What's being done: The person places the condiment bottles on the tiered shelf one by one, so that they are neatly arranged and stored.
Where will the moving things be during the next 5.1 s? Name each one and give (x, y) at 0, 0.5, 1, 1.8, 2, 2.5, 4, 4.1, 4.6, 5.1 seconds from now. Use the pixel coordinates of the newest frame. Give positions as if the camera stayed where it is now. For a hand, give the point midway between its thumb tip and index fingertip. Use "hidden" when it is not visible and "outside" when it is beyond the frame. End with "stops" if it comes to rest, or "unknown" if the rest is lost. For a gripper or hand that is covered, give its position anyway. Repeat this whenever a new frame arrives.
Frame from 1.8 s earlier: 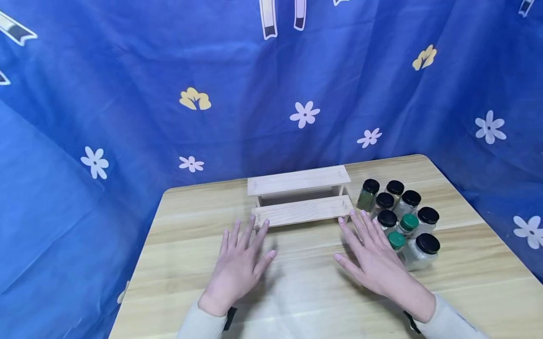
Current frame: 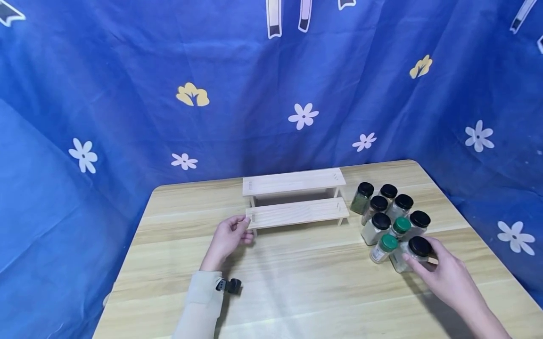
black-lidded jar of gray spice: (411, 254) (411, 255) (429, 237) (356, 190) (327, 183) (278, 174) (257, 171) stops
right hand: (397, 248) (400, 247) (424, 229) (345, 180) (314, 173) (260, 164) (271, 163) (284, 167) (351, 199) (376, 229)

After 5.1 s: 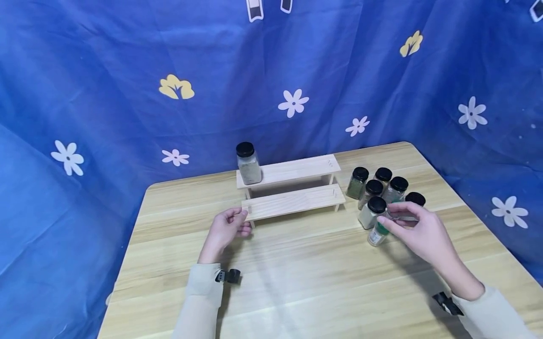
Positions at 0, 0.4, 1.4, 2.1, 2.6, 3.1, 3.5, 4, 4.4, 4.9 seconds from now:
small green-capped spice bottle: (379, 232) (380, 232) (329, 198) (280, 161) (273, 161) stops
right hand: (370, 215) (367, 229) (312, 198) (262, 159) (254, 159) (267, 159) (312, 159) (375, 173) (398, 195) (400, 207)

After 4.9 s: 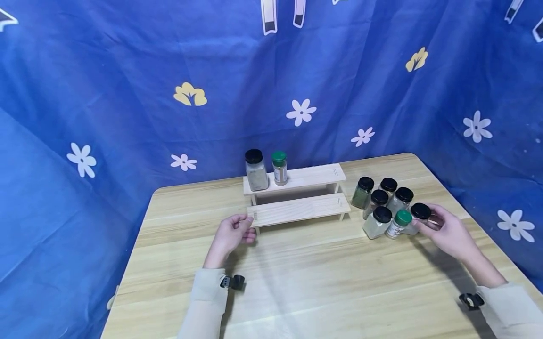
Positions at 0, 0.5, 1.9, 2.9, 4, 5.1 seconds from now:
black-lidded jar of gray-brown spice: (416, 218) (420, 218) (347, 166) (302, 166) stops
right hand: (404, 216) (407, 217) (335, 163) (285, 164) (342, 169) (386, 223)

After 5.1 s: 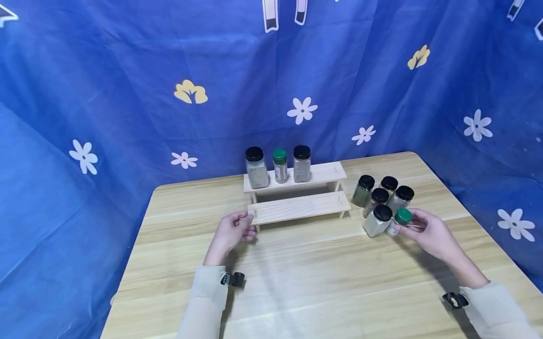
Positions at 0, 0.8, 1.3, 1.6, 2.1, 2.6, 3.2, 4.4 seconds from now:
green-capped bottle with white label: (399, 221) (396, 184) (351, 166) (335, 160) (321, 161) stops
right hand: (386, 221) (383, 183) (336, 164) (320, 159) (306, 157) (303, 158) (328, 162) (386, 203)

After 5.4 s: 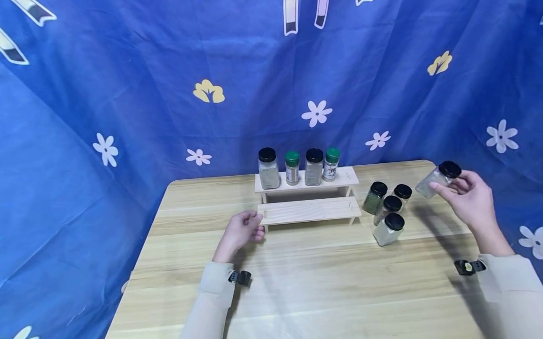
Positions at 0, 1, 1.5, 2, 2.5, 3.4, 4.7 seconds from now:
black-lidded jar of pale gray spice: (438, 179) (357, 164) (352, 164) stops
black-lidded jar of orange-brown spice: (400, 196) (400, 196) (400, 196) (400, 196) (400, 196) (401, 197) (394, 176)
right hand: (427, 180) (346, 162) (340, 162) (350, 161) (379, 173) (390, 202) (382, 177)

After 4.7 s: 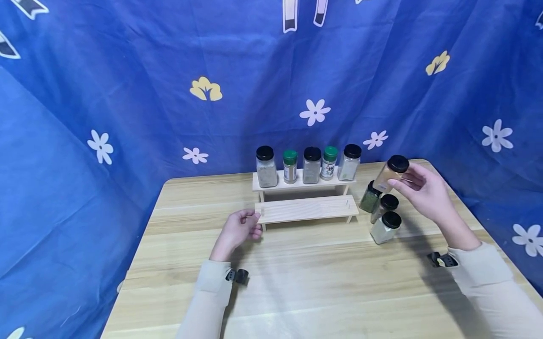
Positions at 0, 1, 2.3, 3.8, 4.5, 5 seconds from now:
black-lidded jar of orange-brown spice: (390, 174) (288, 201) (274, 205) stops
black-lidded jar of white powder: (385, 228) (385, 228) (385, 228) (385, 231) (353, 215) (314, 205)
right hand: (379, 175) (273, 199) (290, 200) (366, 233) (334, 218) (294, 207)

